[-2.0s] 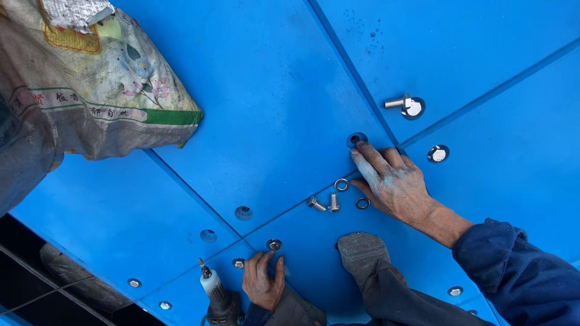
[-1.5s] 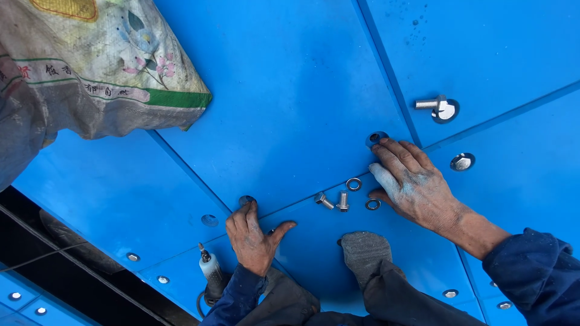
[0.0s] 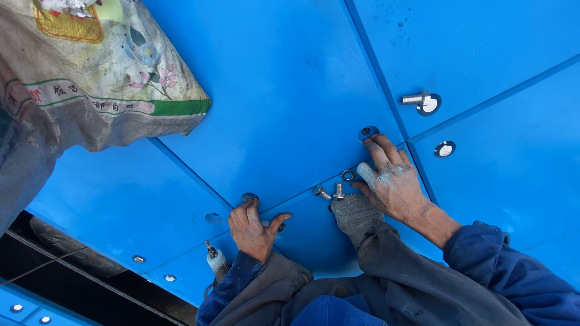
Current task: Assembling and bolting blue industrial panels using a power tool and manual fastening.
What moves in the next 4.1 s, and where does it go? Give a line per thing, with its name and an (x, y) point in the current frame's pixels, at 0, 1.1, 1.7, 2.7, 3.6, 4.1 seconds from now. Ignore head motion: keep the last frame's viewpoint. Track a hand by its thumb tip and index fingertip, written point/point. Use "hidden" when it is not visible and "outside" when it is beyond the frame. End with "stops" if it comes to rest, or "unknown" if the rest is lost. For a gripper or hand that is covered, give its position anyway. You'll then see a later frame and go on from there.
steel hex bolt: (416, 99) (426, 113) (416, 142) (375, 162) (369, 131) (368, 135)
flat steel washer: (348, 175) (348, 175) hidden (368, 154) (368, 132) hidden
left hand: (288, 215)/(258, 199) (282, 217)/(266, 198) (348, 178)/(355, 170) (359, 158)/(358, 153) (341, 152)/(344, 139) (278, 173)/(278, 160)
right hand: (356, 188)/(366, 173) (418, 117)/(431, 108) (417, 155)/(422, 144) (379, 179)/(382, 165) (370, 149)/(369, 133) (371, 144)/(369, 136)

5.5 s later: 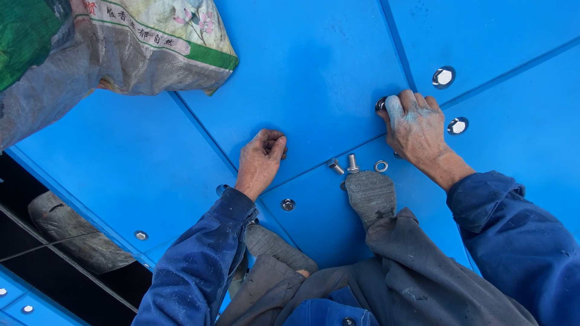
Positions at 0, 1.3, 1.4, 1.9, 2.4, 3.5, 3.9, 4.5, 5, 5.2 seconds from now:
left hand: (284, 143)/(283, 136) (284, 183)/(269, 178) (284, 182)/(270, 176) (283, 185)/(269, 180) (285, 184)/(268, 180) (284, 183)/(269, 176) stops
right hand: (380, 113)/(392, 108) (379, 111)/(396, 111) (379, 110)/(397, 110) (395, 113)/(385, 101) (380, 111)/(395, 104) (385, 114)/(387, 102) (384, 116)/(395, 107) (382, 114)/(389, 112) (390, 120)/(400, 104) (382, 115)/(395, 106)

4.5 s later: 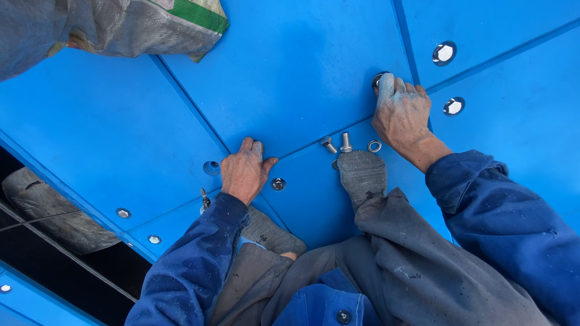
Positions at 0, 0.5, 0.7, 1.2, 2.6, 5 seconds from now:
steel hex bolt: (379, 81) (391, 85) (389, 85) hidden (401, 77) (401, 77)
corded die grinder: (205, 202) (205, 202) (205, 202) (205, 202) (205, 202) (218, 231)
left hand: (276, 163)/(259, 156) (275, 163)/(257, 157) (275, 164)/(257, 154) (274, 164)/(258, 157) (272, 163)/(256, 156) (233, 246)/(196, 235)
right hand: (378, 93)/(385, 91) (387, 99)/(397, 83) (378, 94)/(393, 84) (382, 93)/(377, 81) (369, 120)/(378, 105) (417, 91)/(416, 96)

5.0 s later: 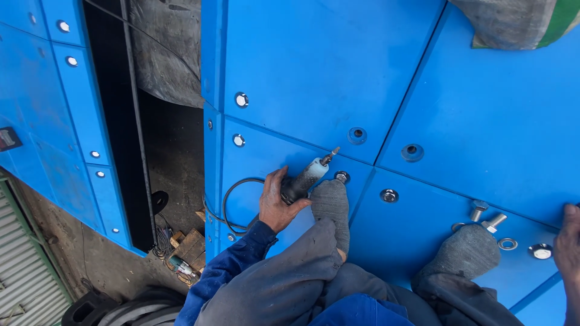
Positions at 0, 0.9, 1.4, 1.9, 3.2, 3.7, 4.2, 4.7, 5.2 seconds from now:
corded die grinder: (305, 179) (299, 183) (301, 168) stops
left hand: (312, 203)/(286, 166) (300, 213)/(272, 179) (391, 175)/(401, 154) (397, 173)/(403, 156) (409, 188)/(404, 154) (410, 189)/(408, 153) (404, 189)/(401, 154) stops
right hand: (565, 221)/(554, 222) outside (537, 221)/(568, 211) (549, 222)/(560, 223) (515, 226)/(539, 232) (515, 226)/(537, 231) (515, 225)/(542, 231) (514, 224)/(538, 227) (532, 237)/(551, 236)

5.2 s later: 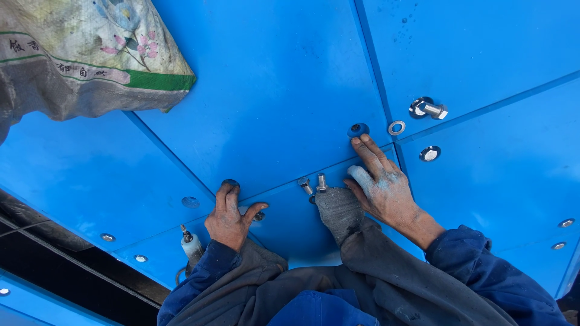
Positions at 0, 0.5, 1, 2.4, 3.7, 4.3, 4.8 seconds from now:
steel hex bolt: (434, 110) (430, 107) (442, 109) (373, 138) (357, 133) stops
flat steel washer: (396, 128) (396, 128) (396, 128) (357, 132) hidden hidden hidden
right hand: (348, 184)/(355, 176) (388, 139)/(396, 129) (432, 123)/(445, 111) (367, 148)/(361, 135) (361, 143)/(354, 127) (362, 141)/(354, 129) (347, 146)/(362, 127)

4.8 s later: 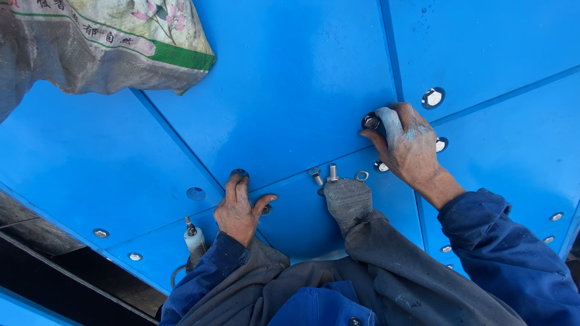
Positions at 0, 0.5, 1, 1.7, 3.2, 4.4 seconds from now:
steel hex bolt: (371, 122) (371, 121) (368, 122) (369, 123) (368, 123) (422, 96)
left hand: (271, 199)/(246, 179) (271, 198)/(246, 178) (271, 198)/(246, 179) (272, 198)/(246, 179) (271, 198)/(246, 180) (218, 240)/(193, 234)
right hand: (364, 134)/(380, 115) (364, 132)/(377, 112) (375, 130)/(371, 119) (375, 134)/(374, 121) (370, 131)/(372, 119) (429, 100)/(442, 99)

